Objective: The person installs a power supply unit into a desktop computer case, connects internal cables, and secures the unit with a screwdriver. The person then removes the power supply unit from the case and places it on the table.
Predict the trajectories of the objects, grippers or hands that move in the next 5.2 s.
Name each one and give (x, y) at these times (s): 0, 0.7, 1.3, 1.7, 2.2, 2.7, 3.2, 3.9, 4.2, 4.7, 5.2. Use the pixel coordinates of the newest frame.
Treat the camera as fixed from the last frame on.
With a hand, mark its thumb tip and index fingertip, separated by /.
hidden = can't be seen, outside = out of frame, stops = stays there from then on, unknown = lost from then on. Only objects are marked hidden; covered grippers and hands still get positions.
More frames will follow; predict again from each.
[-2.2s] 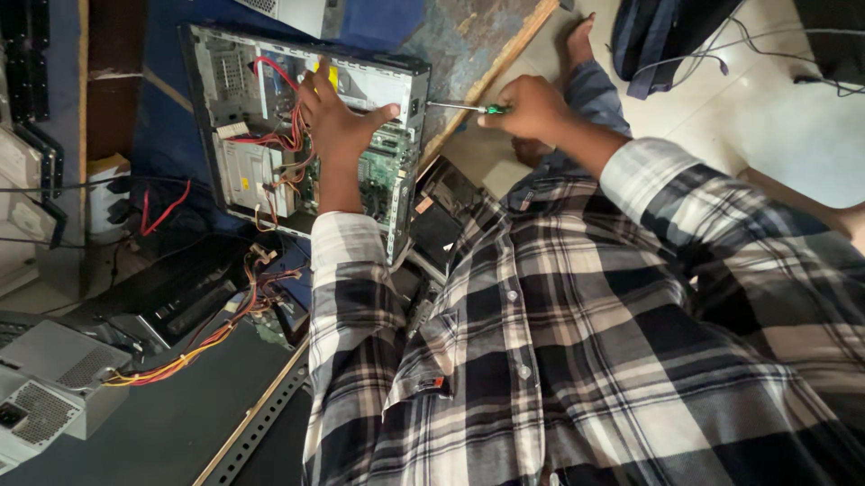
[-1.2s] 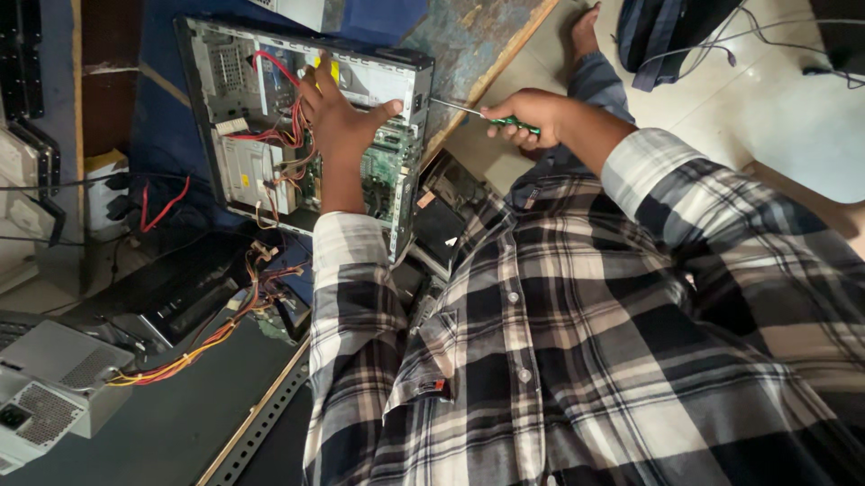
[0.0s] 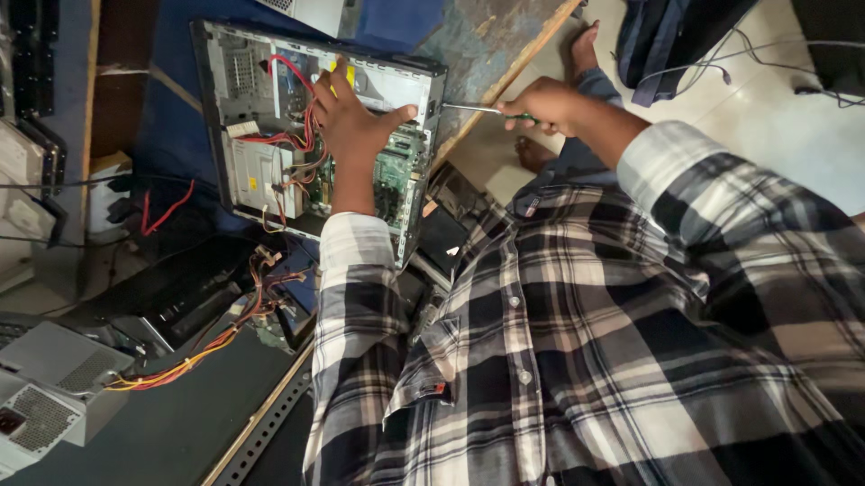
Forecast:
green-handled screwdriver: (500, 112) (498, 98) (496, 111) (499, 116) (500, 114) (503, 117) (499, 122) (514, 110) (541, 111) (555, 124) (548, 157)
left hand: (418, 111)/(336, 57) (414, 109)/(334, 57) (487, 84)/(487, 85) (484, 83)/(481, 84) (484, 86)/(485, 82) (483, 86)/(486, 74) (470, 79)/(478, 76) (439, 81)/(442, 68) (463, 90)/(471, 81) (505, 128)/(505, 121) (484, 145)/(487, 138)
right hand: (498, 108)/(512, 119) (507, 104)/(507, 93) (495, 116)/(496, 108) (500, 109)/(505, 142) (511, 125)/(520, 111) (518, 117)/(520, 129) (507, 121)/(510, 120) (540, 116)/(534, 99) (560, 123)/(554, 104) (564, 138)/(577, 130) (559, 174)/(568, 163)

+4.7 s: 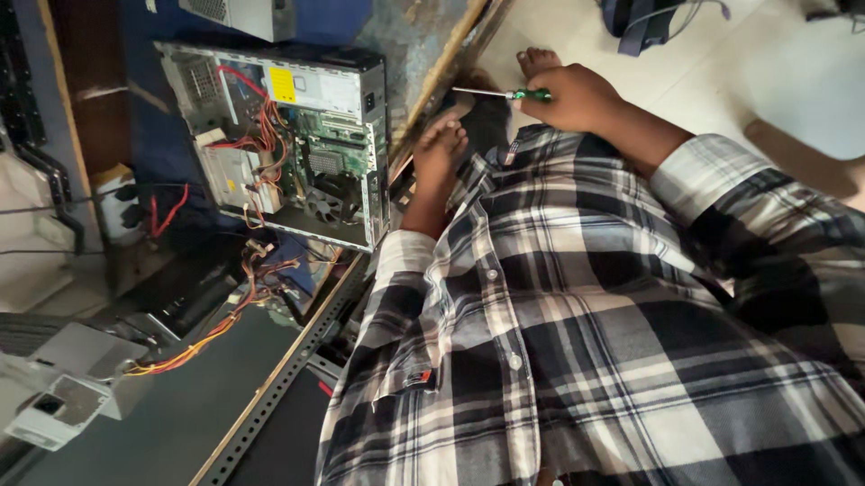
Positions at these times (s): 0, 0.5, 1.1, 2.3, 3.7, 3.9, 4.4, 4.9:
green-handled screwdriver: (508, 94) (504, 129) (507, 187) (440, 126) (444, 115) (447, 113) (448, 107) (451, 105)
left hand: (455, 106)/(457, 97) (439, 124)/(443, 116) (444, 167)/(447, 158) (392, 98)/(386, 85) (391, 89)/(388, 85) (392, 85)/(392, 84) (411, 80)/(414, 82) (419, 71)/(421, 75)
right hand: (517, 108)/(532, 98) (515, 146)/(527, 133) (517, 204)/(528, 191) (446, 141)/(463, 134) (443, 132)/(461, 119) (440, 117)/(462, 124) (454, 110)/(470, 100) (456, 118)/(475, 111)

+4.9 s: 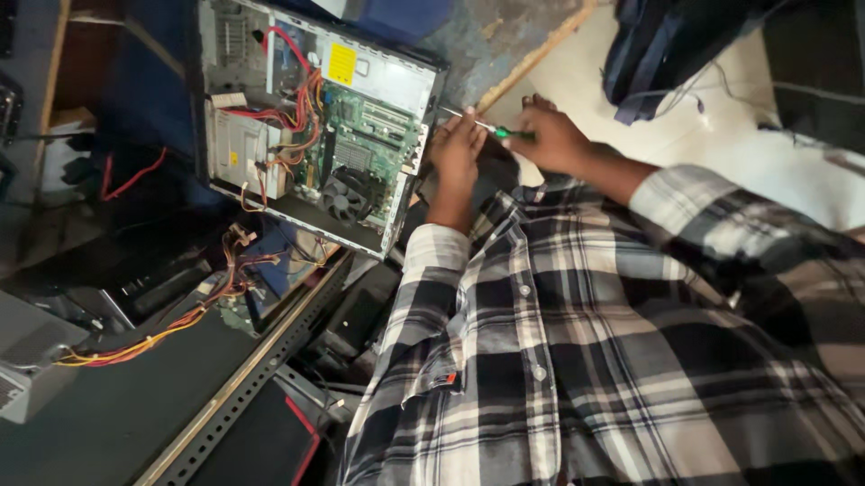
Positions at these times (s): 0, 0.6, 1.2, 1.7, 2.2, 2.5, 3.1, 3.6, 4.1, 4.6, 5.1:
green-handled screwdriver: (492, 128) (492, 126) (489, 123) (489, 122) (489, 125) (488, 120) (493, 121) (491, 119) (495, 117) (510, 105) outside
open desktop computer case: (314, 128) (314, 128) (314, 128) (314, 128) (314, 128) (314, 128) (317, 120) (314, 120) (317, 120) (310, 120) (293, 105)
left hand: (471, 88)/(469, 93) (480, 87)/(475, 85) (478, 76)/(473, 85) (482, 87)/(483, 85) (482, 87)/(481, 79) (490, 89)/(485, 95) (436, 132)/(418, 111) (435, 136)/(400, 94) (429, 136)/(406, 92) (429, 140)/(401, 109) (381, 186)/(355, 184)
right hand: (494, 141)/(511, 139) (508, 118)/(516, 129) (509, 118)/(514, 115) (518, 111)/(520, 118) (526, 106)/(519, 127) (524, 135)/(526, 114) (500, 127)/(506, 112) (492, 119)/(511, 122) (494, 117)/(512, 124) (509, 92)/(524, 104) outside

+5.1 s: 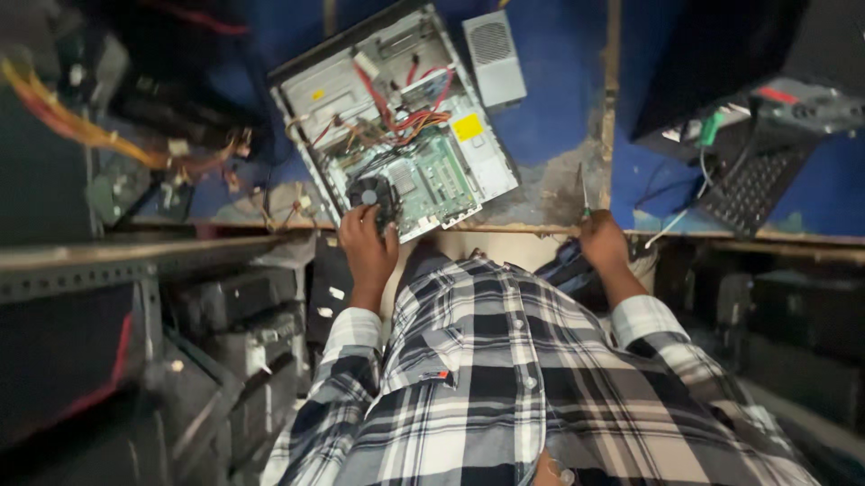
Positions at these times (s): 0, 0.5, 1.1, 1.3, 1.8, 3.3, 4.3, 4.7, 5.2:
green-handled screwdriver: (585, 207) (592, 180) (590, 184) stops
open desktop computer case: (392, 124) (394, 125) (390, 127) (392, 128) (393, 134) (426, 136) (441, 146) (461, 152) (461, 153)
left hand: (392, 227)/(378, 208) (392, 244)/(372, 226) (385, 219)/(359, 198) (385, 220)/(360, 200) (379, 219)/(355, 201) (364, 188)/(362, 190) (336, 172)/(307, 167) (375, 219)/(343, 219) (389, 178)/(394, 147)
right hand: (582, 215)/(590, 212) (576, 191)/(595, 186) (576, 215)/(611, 194) (572, 221)/(608, 195) (528, 197)/(539, 188) (504, 197)/(556, 174) (508, 221)/(519, 237) (556, 202)/(572, 211) (555, 210)/(569, 207)

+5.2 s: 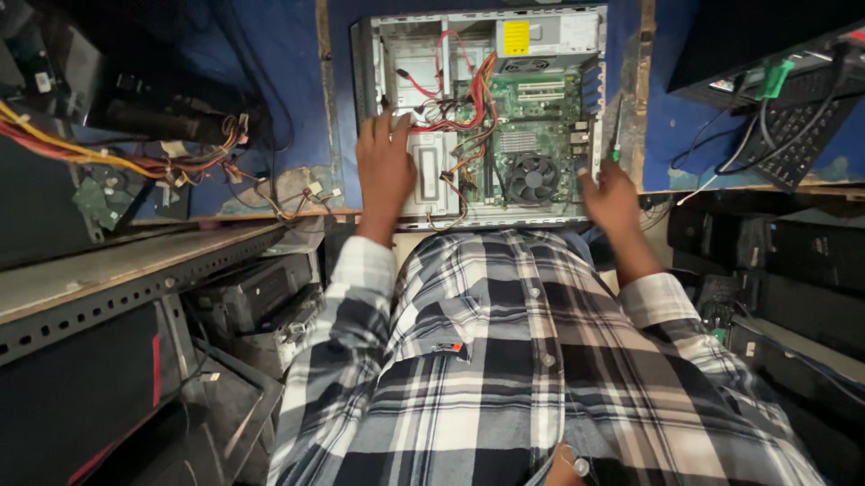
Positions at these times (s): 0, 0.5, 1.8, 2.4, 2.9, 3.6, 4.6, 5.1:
open desktop computer case: (480, 119) (478, 120) (477, 125) (476, 125) (472, 125) (475, 118) (398, 70) (398, 79)
small grey power supply unit with honeycomb vent: (526, 3) (526, 3) (526, 3) (526, 3) (526, 3) (526, 3) (526, 3) outside
left hand: (403, 153)/(405, 118) (394, 130)/(393, 117) (478, 199)/(476, 183) (480, 194)/(472, 167) (462, 180)/(452, 145) (383, 207)/(357, 193) (397, 157)/(349, 153) (407, 162)/(348, 165)
right hand: (582, 171)/(596, 167) (577, 183)/(591, 174) (579, 188)/(591, 179) (578, 194)/(590, 180) (578, 192)/(596, 177) (567, 194)/(582, 199) (512, 77)/(529, 84) outside

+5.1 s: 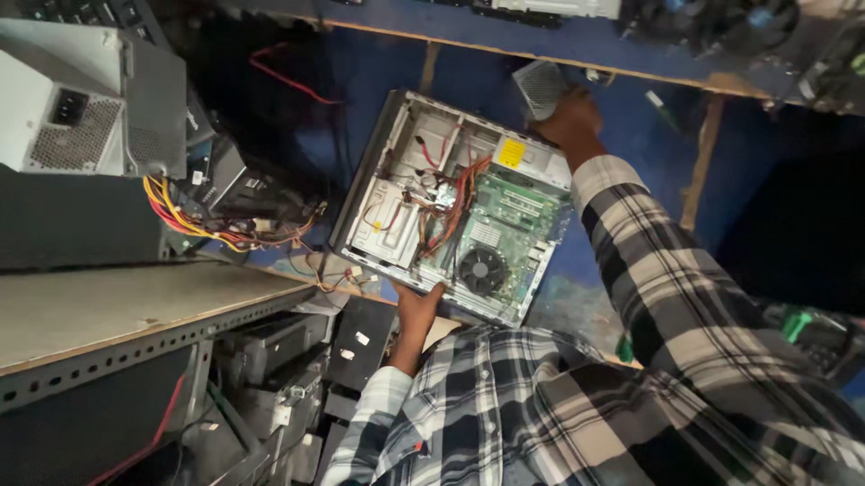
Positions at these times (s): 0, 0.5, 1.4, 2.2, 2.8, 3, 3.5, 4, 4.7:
open desktop computer case: (457, 209) (462, 208) (474, 174) (472, 169) (497, 148) (496, 150) (490, 172) (483, 186) (483, 186)
small grey power supply unit with honeycomb vent: (547, 92) (588, 103) (609, 272) (590, 286) (592, 302) (592, 320) (615, 368) (586, 395) (533, 311)
left hand: (443, 280)/(392, 265) (437, 283)/(404, 265) (432, 225)/(404, 220) (446, 273)/(440, 244) (509, 259)/(496, 237) (510, 259)/(495, 235) (520, 274)/(518, 243) (540, 354)/(544, 342) (476, 291)/(481, 284)
right hand: (526, 127)/(578, 80) (587, 137)/(614, 106) (595, 290)/(628, 275) (577, 314)/(619, 290) (576, 327)/(619, 309) (575, 344)/(618, 326) (610, 405)/(646, 369) (606, 452)/(612, 387) (548, 345)/(550, 300)

